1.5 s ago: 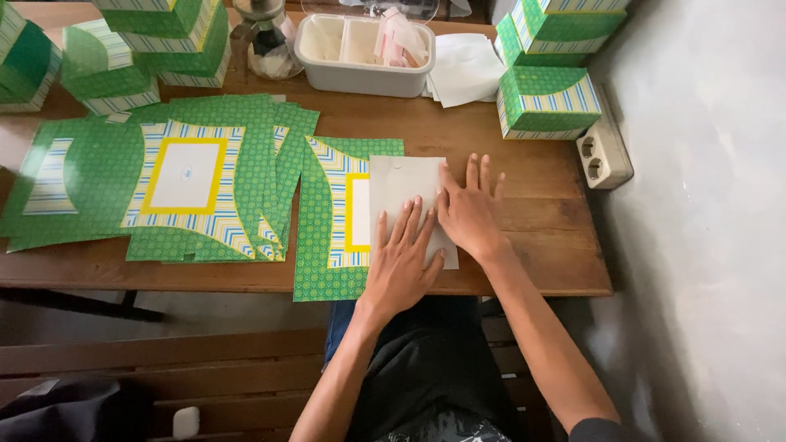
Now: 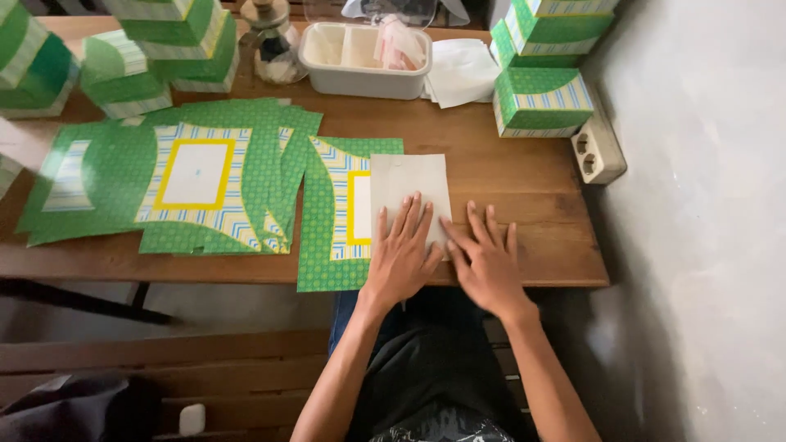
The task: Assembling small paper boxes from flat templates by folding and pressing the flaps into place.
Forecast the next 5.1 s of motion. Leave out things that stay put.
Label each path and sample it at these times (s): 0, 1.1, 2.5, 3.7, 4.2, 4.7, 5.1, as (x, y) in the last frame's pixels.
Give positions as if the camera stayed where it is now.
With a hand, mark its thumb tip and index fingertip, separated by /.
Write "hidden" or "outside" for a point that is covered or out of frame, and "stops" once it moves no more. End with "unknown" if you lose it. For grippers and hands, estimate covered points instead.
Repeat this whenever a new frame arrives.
green and white paper box template: (375, 216) (375, 216) (373, 214) (375, 213) (374, 214) (382, 213) (444, 171)
left hand: (436, 251)/(430, 207) (435, 250)/(431, 206) (433, 247)/(431, 205) (429, 241)/(434, 211) (407, 231)/(367, 194) (402, 220)/(406, 180) (428, 188)/(439, 131)
right hand: (447, 246)/(439, 222) (446, 204)/(439, 183) (433, 183)/(437, 159) (447, 204)/(442, 182) (448, 212)/(449, 187) (450, 208)/(453, 186) (472, 197)/(464, 175)

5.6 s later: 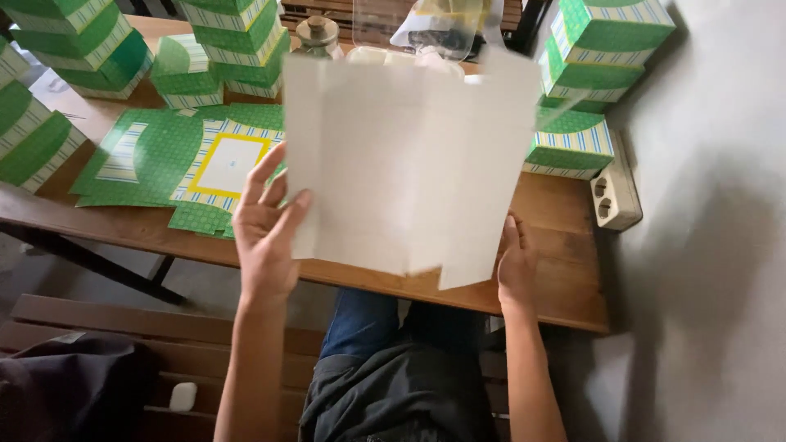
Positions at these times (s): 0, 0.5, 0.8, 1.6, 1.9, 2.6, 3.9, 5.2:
green and white paper box template: (405, 169) (382, 215) (384, 217) (382, 213) (381, 214) (381, 215) (365, 206) (367, 209)
left hand: (305, 195)/(280, 145) (291, 225)/(274, 190) (318, 219)/(302, 186) (443, 294)/(446, 254) (446, 291)/(444, 256) (448, 295)/(445, 258) (427, 221)/(433, 207) (429, 227)/(442, 217)
right hand: (507, 223)/(496, 212) (489, 232)/(493, 221) (494, 231)/(494, 224) (503, 273)/(482, 251) (497, 289)/(484, 253) (469, 240)/(483, 236) (431, 277)/(439, 261) (463, 255)/(454, 255)

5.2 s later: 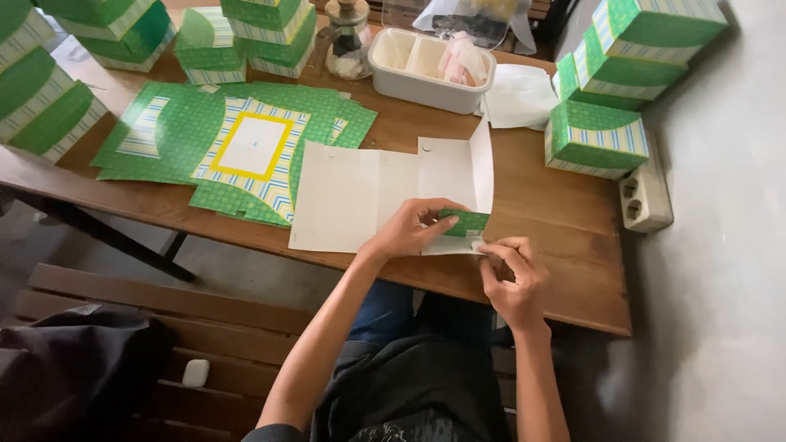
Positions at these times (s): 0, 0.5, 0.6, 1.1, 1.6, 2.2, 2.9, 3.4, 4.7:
left hand: (456, 220)/(469, 211) (451, 208)/(462, 195) (451, 209)/(464, 196) (451, 200)/(467, 187) (459, 224)/(473, 213) (462, 235)/(481, 230) (461, 237)/(479, 233) (461, 235)/(479, 241) (472, 254)/(486, 239)

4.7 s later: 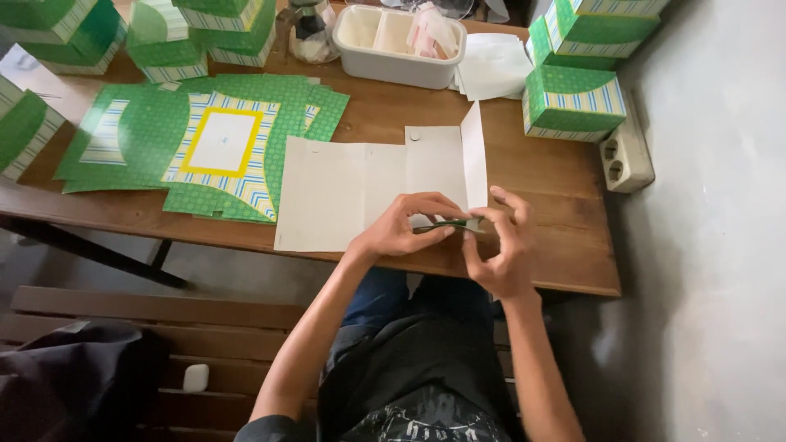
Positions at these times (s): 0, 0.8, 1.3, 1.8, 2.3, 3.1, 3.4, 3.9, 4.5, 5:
green and white paper box template: (381, 192) (383, 192) (381, 191) (381, 191) (382, 192) (404, 236) (424, 216) (393, 189) (398, 179) (409, 180)
left hand: (456, 232)/(469, 216) (456, 235)/(467, 220) (456, 231)/(465, 221) (455, 231)/(466, 220) (449, 231)/(463, 213) (433, 317)/(450, 320) (395, 282)/(405, 285) (307, 187)/(305, 164) (404, 284)/(385, 236) (394, 258)/(354, 239)
right hand: (468, 231)/(472, 215) (474, 236)/(484, 230) (467, 234)/(477, 228) (470, 231)/(471, 228) (466, 231)/(474, 232) (525, 224)/(516, 198) (531, 258)/(520, 223) (439, 293)/(439, 282) (398, 289)/(409, 288) (406, 280)/(401, 253)

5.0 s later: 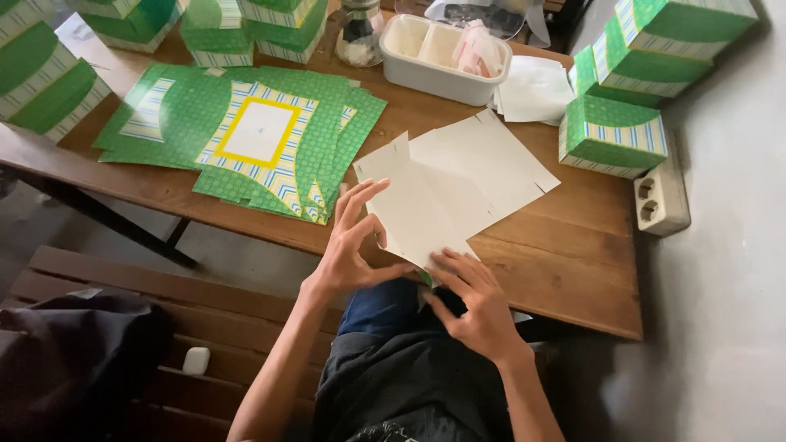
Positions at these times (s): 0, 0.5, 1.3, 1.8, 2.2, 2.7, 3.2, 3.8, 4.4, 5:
green and white paper box template: (442, 194) (445, 189) (446, 187) (447, 184) (452, 185) (456, 184) (459, 186) (463, 190) stops
left hand: (417, 270)/(380, 246) (427, 254)/(411, 248) (424, 230)/(418, 228) (409, 215)/(407, 193) (415, 232)/(429, 218) (428, 241)/(430, 237) (425, 242)/(428, 236) stops
right hand: (425, 294)/(424, 266) (432, 280)/(434, 270) (434, 279)/(433, 276) (441, 261)/(432, 264) (437, 242)/(430, 250) (443, 244)/(437, 254) (438, 244)/(435, 257) (435, 245)/(437, 257) (432, 245)/(432, 256) (433, 247)/(430, 256)

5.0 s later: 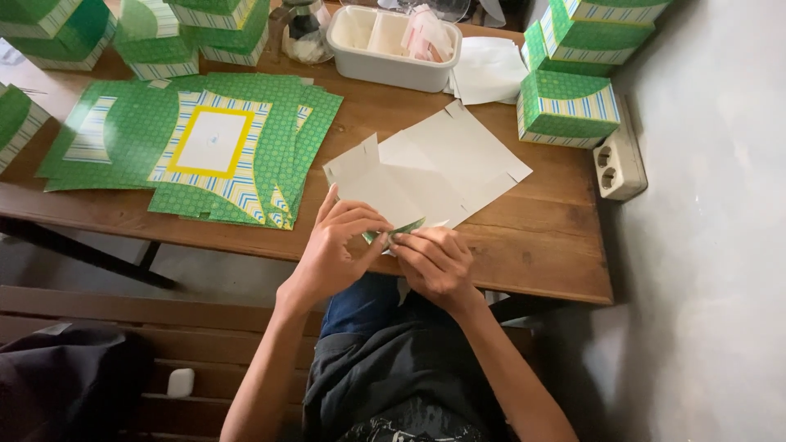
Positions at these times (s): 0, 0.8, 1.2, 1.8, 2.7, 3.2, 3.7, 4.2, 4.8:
left hand: (387, 239)/(389, 234) (392, 242)/(391, 237) (392, 240)/(389, 237) (390, 240)/(389, 237) (401, 264)/(395, 236) (391, 255)/(389, 234) (391, 255)/(386, 234) (392, 249)/(393, 241) (378, 244)/(380, 241)
right hand: (394, 239)/(392, 249) (392, 244)/(393, 251) (395, 246)/(393, 250) (392, 245)/(391, 252) (399, 238)/(399, 249) (399, 238)/(399, 242) (400, 238)/(397, 244) (401, 235)/(405, 219) (424, 242)/(427, 223)

